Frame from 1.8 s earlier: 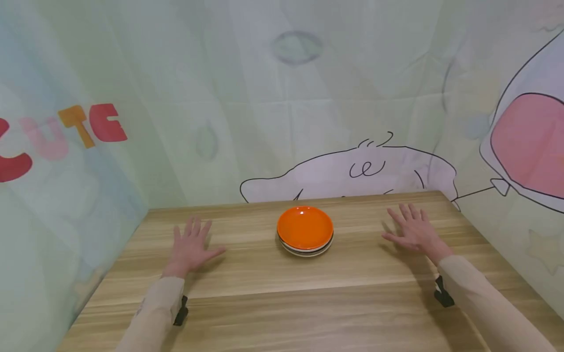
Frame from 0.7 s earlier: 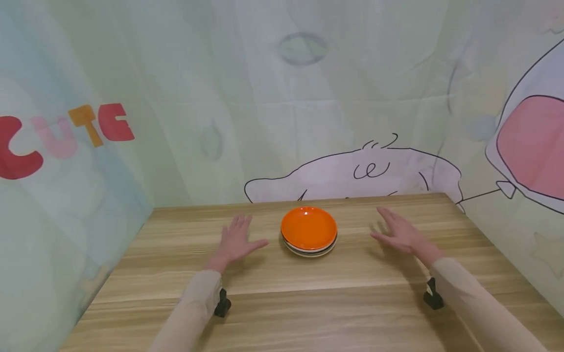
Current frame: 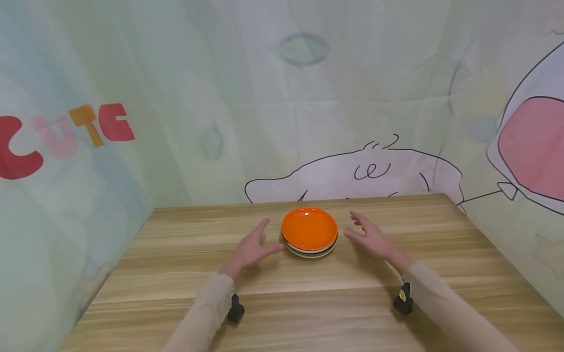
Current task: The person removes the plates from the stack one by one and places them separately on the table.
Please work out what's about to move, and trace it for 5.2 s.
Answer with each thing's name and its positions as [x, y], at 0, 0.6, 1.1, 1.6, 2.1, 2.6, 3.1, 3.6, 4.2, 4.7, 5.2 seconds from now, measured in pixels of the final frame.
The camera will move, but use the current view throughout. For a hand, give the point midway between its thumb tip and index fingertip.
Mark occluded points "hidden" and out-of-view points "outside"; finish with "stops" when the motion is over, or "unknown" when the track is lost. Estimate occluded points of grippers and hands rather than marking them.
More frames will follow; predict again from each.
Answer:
orange plate: [309, 229] [309, 229] [309, 229] [309, 229] [310, 229] [312, 229] [315, 230] [318, 231] [321, 229] [328, 227] [334, 225]
left hand: [266, 230] [277, 231] [280, 231] stops
right hand: [336, 220] [322, 224] [319, 224] [315, 225] [316, 225] [320, 224] [323, 224] [327, 224] [331, 222] [336, 220] [344, 218]

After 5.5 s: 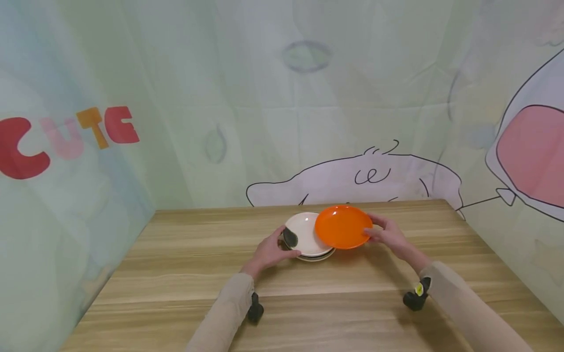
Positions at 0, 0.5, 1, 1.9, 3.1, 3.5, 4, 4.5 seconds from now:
orange plate: [344, 227] [358, 225] [368, 224] [366, 233] [370, 237] stops
right hand: [353, 221] [367, 222] [377, 223] [374, 231] [378, 237] stops

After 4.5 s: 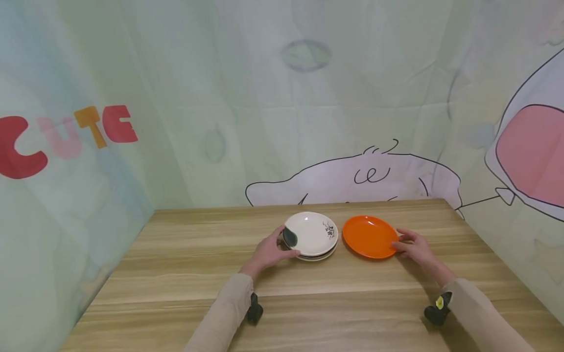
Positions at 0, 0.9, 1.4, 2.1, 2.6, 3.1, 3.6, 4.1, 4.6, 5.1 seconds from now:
white plate with green leaf design: [310, 234] [310, 234] [310, 234] [310, 234] [311, 233] [311, 233] [314, 233] [317, 233] [320, 234] [329, 231]
right hand: [382, 235] [369, 227] [343, 225] [325, 225] [321, 228] [320, 228] [323, 226] [326, 224] [329, 223] [339, 222]

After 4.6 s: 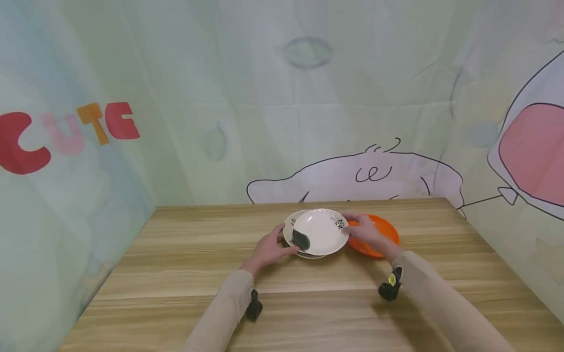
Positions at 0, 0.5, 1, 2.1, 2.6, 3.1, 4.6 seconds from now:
white plate with green leaf design: [321, 232] [330, 230] [346, 225] [392, 221] [411, 221] [425, 227] [429, 236]
right hand: [330, 222] [340, 221] [355, 218] [402, 217] [422, 219] [436, 229] [440, 243]

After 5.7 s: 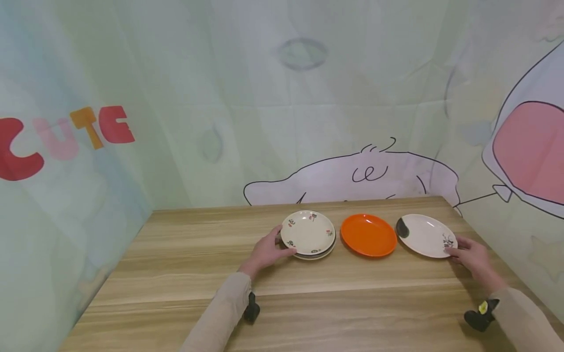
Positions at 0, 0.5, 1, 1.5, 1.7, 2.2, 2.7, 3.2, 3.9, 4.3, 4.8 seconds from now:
right hand: [436, 243] [442, 234] [415, 219] [374, 218] [359, 221] [332, 230] [322, 232] [320, 235] stops

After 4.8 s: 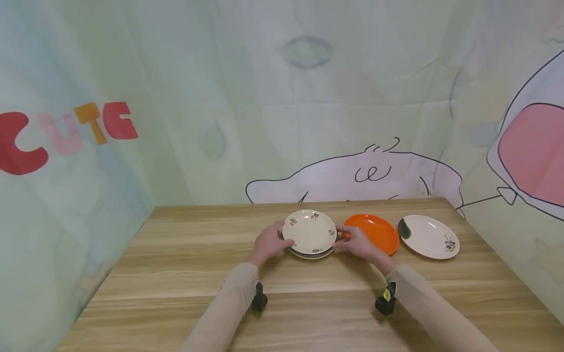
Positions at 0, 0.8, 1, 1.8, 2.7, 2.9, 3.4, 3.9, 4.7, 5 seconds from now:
cream plate with small flowers: [309, 232] [307, 234] [306, 234] [305, 237] [301, 235] [298, 235] [291, 234] [282, 232] [256, 228] [254, 232]
left hand: [278, 231] [274, 229] [274, 230] [273, 232] [267, 231] [265, 229] [258, 229] [249, 229] [224, 229] [221, 233]

